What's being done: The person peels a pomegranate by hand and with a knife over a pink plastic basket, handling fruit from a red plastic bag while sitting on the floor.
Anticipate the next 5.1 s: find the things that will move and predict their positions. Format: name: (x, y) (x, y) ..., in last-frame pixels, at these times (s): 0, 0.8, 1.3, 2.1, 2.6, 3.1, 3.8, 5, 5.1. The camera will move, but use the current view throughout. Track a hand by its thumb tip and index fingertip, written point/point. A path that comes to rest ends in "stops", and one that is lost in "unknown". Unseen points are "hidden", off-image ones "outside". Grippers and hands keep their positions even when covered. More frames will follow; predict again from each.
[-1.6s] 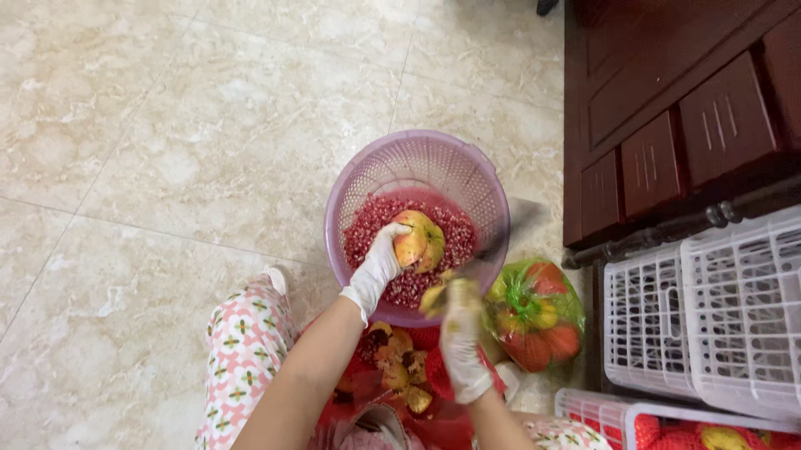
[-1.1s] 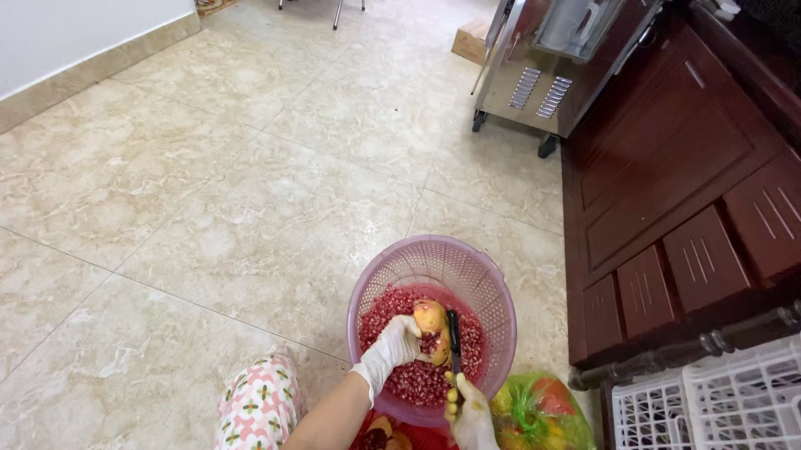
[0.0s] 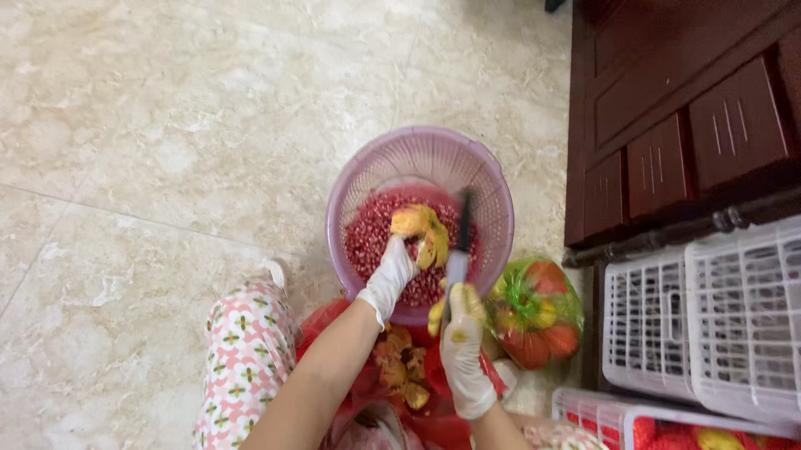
black-handled knife: (461, 250) (451, 263) (444, 265) (430, 264) (481, 252) (454, 251) (434, 271) (444, 262) (492, 242)
left hand: (415, 230)/(423, 226) (428, 244)/(432, 242) (430, 224)/(434, 225) (406, 220)/(421, 219) (401, 218)/(415, 219) (403, 217)/(416, 221) (412, 225)/(415, 227) (418, 227)/(428, 216) (415, 224)/(426, 234)
right hand: (453, 289)/(437, 292) (458, 291)/(444, 292) (453, 287)/(438, 290) (435, 287)/(418, 294) (454, 294)/(437, 295) (449, 288)/(432, 289) (446, 288)/(430, 290) (450, 287)/(435, 292) (466, 285)/(450, 285)

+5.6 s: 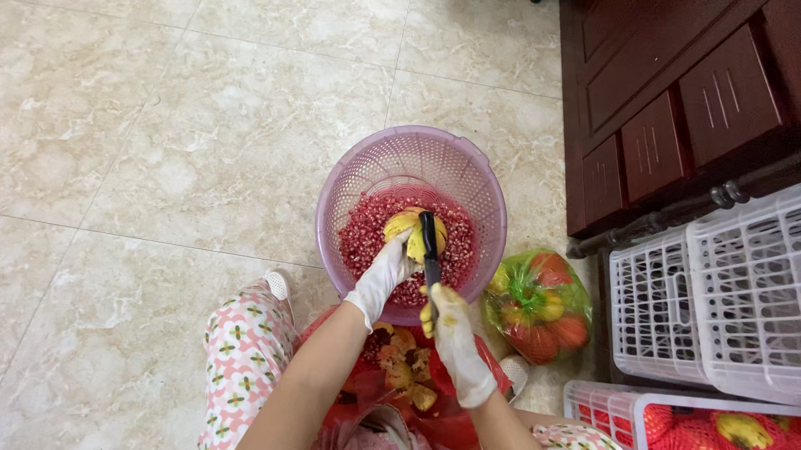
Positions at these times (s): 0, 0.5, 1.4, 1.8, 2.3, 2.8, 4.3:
black-handled knife: (432, 259) (456, 255) (443, 266) (448, 240) (426, 253) (465, 251) (430, 256)
yellow split pomegranate: (414, 233) (421, 229) (418, 232) (409, 225) (400, 222) (418, 217) (399, 220)
left hand: (409, 228)/(424, 229) (414, 229)/(425, 226) (430, 231)/(431, 236) (400, 213)/(410, 212) (398, 211)/(407, 209) (413, 225)/(420, 218) (400, 220)/(405, 219)
right hand: (438, 285)/(423, 293) (446, 289)/(434, 290) (453, 282)/(440, 283) (452, 278)/(437, 279) (431, 279)/(416, 286) (450, 285)/(434, 286) (437, 282)/(421, 287)

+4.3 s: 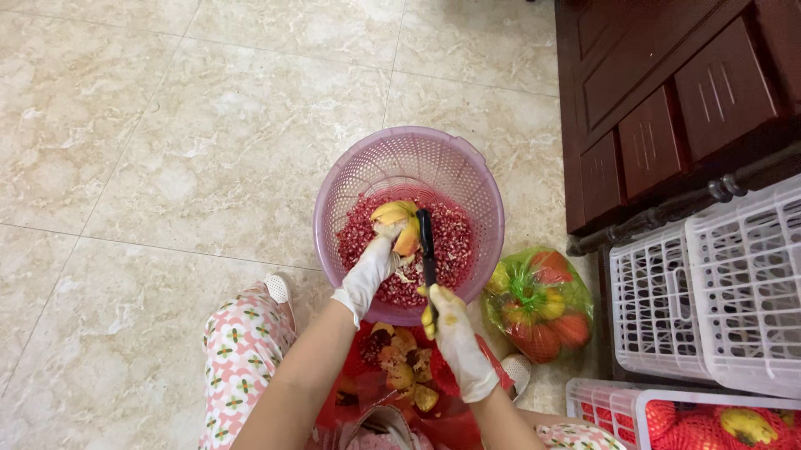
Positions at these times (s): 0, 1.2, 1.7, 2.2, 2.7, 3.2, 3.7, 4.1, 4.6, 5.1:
black-handled knife: (429, 259) (426, 264) (465, 240) (438, 260) (486, 239) (450, 245) (480, 260) (487, 266) (502, 251) (445, 248)
yellow split pomegranate: (398, 224) (408, 218) (410, 218) (406, 224) (404, 221) (409, 229) (415, 230) (415, 230) (415, 224) (418, 224)
small piece of pomegranate peel: hidden hidden hidden hidden hidden hidden (411, 317) (404, 340) (408, 353) (408, 353)
left hand: (399, 224)/(404, 223) (406, 232)/(412, 224) (401, 227)/(407, 222) (411, 213)/(412, 211) (400, 216)/(406, 209) (405, 225)/(409, 213) (400, 316)/(408, 300) (391, 355)/(401, 340) (420, 241)/(404, 190) (414, 231)/(396, 186)
right hand: (437, 285)/(421, 290) (440, 287)/(424, 289) (452, 285)/(440, 289) (446, 280)/(431, 281) (459, 284)/(443, 282) (461, 280)/(448, 282) (489, 286)/(476, 297) (496, 293)/(482, 298) (505, 289)/(490, 289) (460, 288)/(444, 288)

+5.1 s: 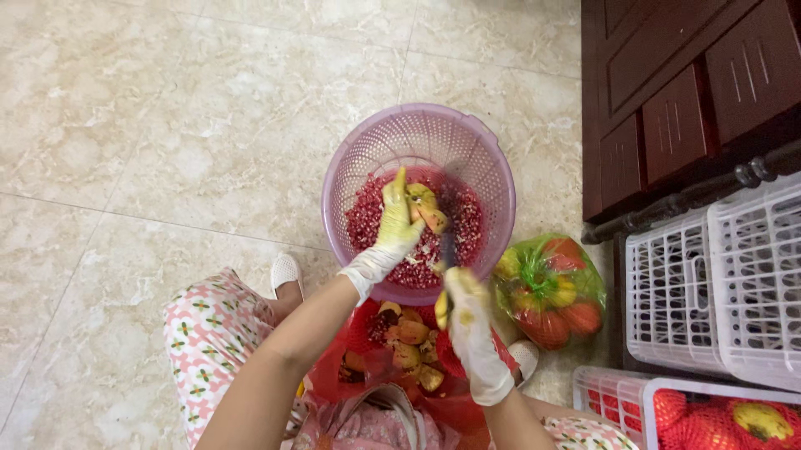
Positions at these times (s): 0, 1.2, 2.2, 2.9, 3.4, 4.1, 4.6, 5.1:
black-handled knife: (448, 231) (495, 292) (522, 273) (480, 300) (499, 314) (488, 317) (484, 316) (470, 296)
yellow split pomegranate: (423, 207) (423, 287) (412, 354) (365, 347) stops
left hand: (420, 215)/(401, 169) (418, 249)/(431, 271) (399, 311)/(415, 330) (399, 248)/(413, 243) (392, 204)/(389, 202) (404, 208)/(405, 210) (406, 228)/(409, 225) (403, 235)/(410, 226)
right hand: (462, 272)/(447, 272) (447, 269)/(447, 256) (479, 253)/(483, 246) (492, 287)/(497, 255) (487, 294)/(506, 254) (475, 299)/(489, 258) (471, 298)/(485, 255) (454, 303)/(459, 277)

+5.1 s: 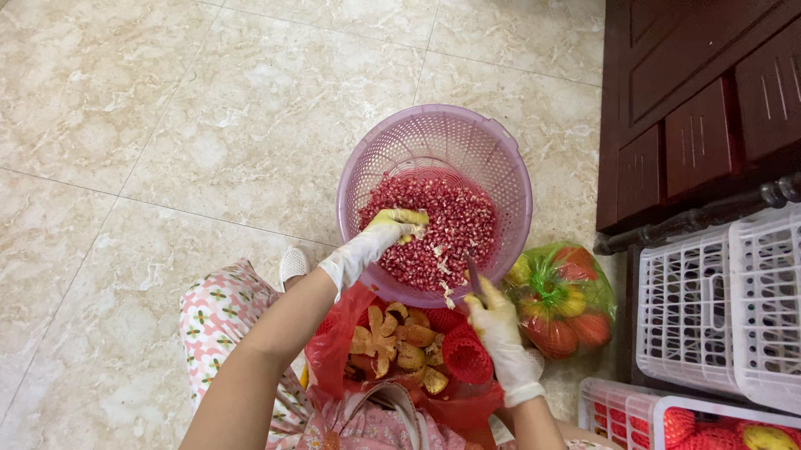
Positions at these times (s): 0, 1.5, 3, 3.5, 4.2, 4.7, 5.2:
black-handled knife: (479, 295) (482, 304) (481, 327) (485, 330) (486, 331) (460, 311) (485, 305)
left hand: (416, 230)/(424, 221) (422, 215)/(419, 212) (436, 227)/(429, 226) (440, 231)/(438, 231) (439, 241)/(437, 238) (443, 255)/(442, 252) (420, 310)/(426, 312)
right hand: (463, 301)/(470, 275) (456, 290)/(457, 285) (478, 286)/(479, 289) (479, 288)/(478, 294) (479, 290)/(480, 291) (462, 267)/(456, 254) (497, 263)/(475, 279)

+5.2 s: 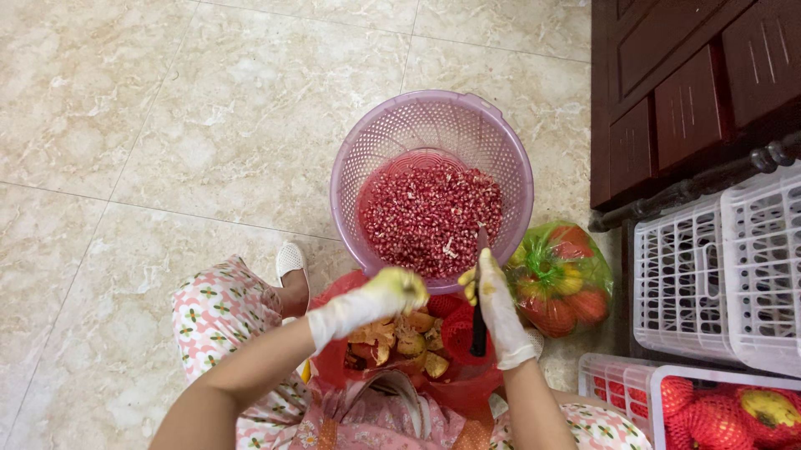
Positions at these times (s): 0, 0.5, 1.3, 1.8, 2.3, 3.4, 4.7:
black-handled knife: (481, 292) (489, 296) (467, 301) (478, 300) (479, 300) (491, 297) (487, 295)
left hand: (417, 303)/(423, 304) (442, 255)/(434, 246) (433, 236)/(441, 231) (434, 222)/(433, 218) (434, 223)/(440, 220) (439, 213)/(442, 205) (416, 276)/(421, 281)
right hand: (489, 249)/(469, 267) (504, 255)/(478, 273) (470, 261)/(452, 273) (487, 258)/(472, 256) (487, 258)/(471, 256) (507, 256)/(487, 254) (499, 251)/(478, 254)

